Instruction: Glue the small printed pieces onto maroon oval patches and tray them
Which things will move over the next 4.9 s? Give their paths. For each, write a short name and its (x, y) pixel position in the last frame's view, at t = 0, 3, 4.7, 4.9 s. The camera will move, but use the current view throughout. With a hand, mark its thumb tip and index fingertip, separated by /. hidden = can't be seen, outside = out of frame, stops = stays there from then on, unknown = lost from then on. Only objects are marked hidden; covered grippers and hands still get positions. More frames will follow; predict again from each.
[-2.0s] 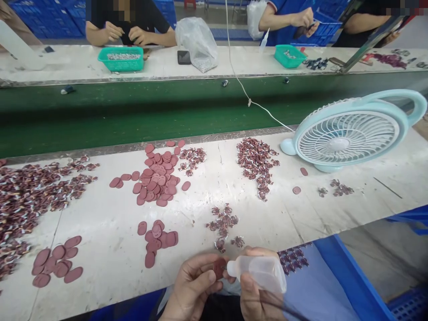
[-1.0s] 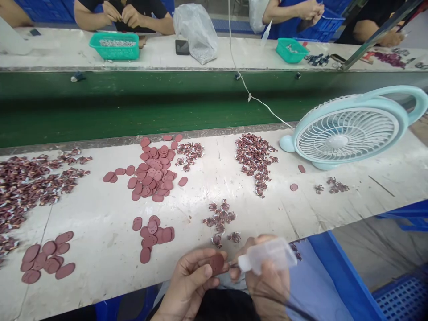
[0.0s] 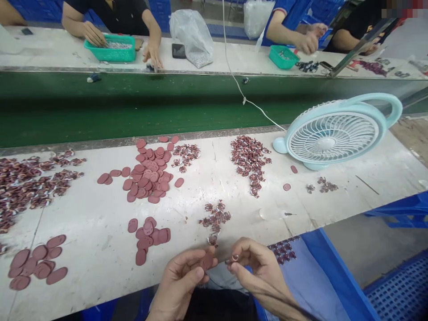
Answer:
right hand: (230, 262)/(231, 260) (293, 220)/(266, 216) unknown

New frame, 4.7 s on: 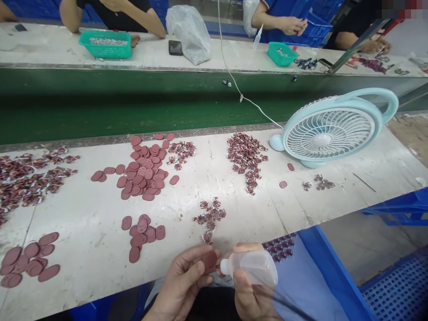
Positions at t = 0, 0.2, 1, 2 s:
maroon oval patch: (209, 260) (208, 261) (188, 254) (207, 263)
left hand: (210, 258)/(210, 248) (207, 258)/(209, 247) (187, 252)/(189, 241) (204, 265)/(202, 271)

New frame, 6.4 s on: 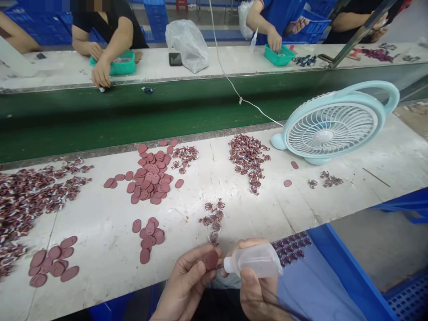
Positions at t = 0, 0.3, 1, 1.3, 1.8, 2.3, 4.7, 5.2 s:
translucent glue bottle: (255, 261) (253, 267) (257, 216) stops
maroon oval patch: (211, 259) (210, 258) (179, 251) (183, 254) (189, 255) (203, 260) (317, 259) (314, 256)
small printed piece: (213, 238) (213, 238) (213, 238) (213, 241) (230, 249) (227, 261) (318, 259) (314, 256)
left hand: (211, 259)/(211, 248) (210, 257)/(209, 247) (175, 251)/(178, 240) (179, 254)/(182, 243) (188, 253)/(191, 242) (204, 262)/(203, 249) unknown
right hand: (239, 270)/(241, 247) (230, 276)/(239, 249) (231, 243)/(226, 238) (215, 247)/(209, 247) (234, 251)/(228, 250) (227, 265)/(225, 254) (319, 248)/(319, 245) (319, 245)/(319, 244)

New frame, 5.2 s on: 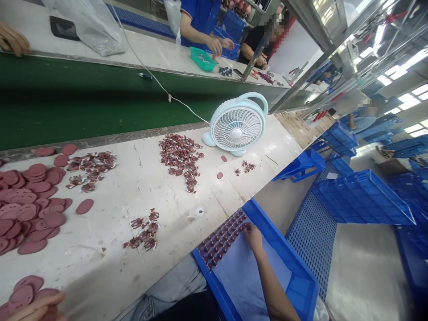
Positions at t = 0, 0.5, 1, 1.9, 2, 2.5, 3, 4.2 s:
translucent glue bottle: (195, 214) (195, 214) (182, 247) (179, 262) (179, 262) (182, 258) (181, 260) (188, 218)
maroon oval patch: hidden hidden (124, 305) (135, 292) (133, 293) (133, 293) (132, 292) (93, 309)
right hand: (248, 218)/(248, 217) (215, 215)/(192, 229) (183, 244)/(169, 248) (156, 283)/(161, 258) (156, 280)/(159, 259) (163, 272)/(159, 259) (168, 266)/(165, 254) (155, 268)/(157, 267)

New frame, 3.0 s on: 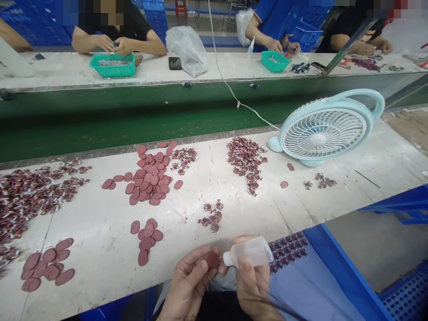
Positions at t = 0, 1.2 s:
translucent glue bottle: (250, 253) (254, 218)
maroon oval patch: (211, 259) (189, 257)
left hand: (210, 257)/(209, 249) (190, 257)/(188, 248)
right hand: (241, 253)/(237, 242) (223, 250)/(224, 250)

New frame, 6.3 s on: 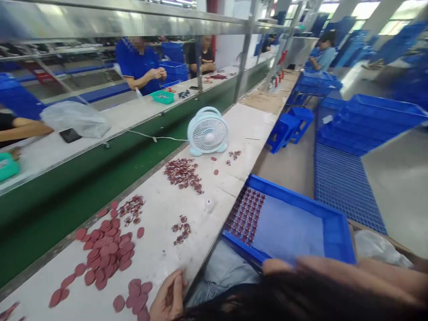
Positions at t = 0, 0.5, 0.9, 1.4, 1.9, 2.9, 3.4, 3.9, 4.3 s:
translucent glue bottle: (207, 208) (207, 208) (208, 211) (209, 215) (201, 229) (208, 240) (207, 214) stops
maroon oval patch: hidden hidden hidden (115, 305) (167, 283) (174, 273) (177, 269) (219, 256) (242, 249)

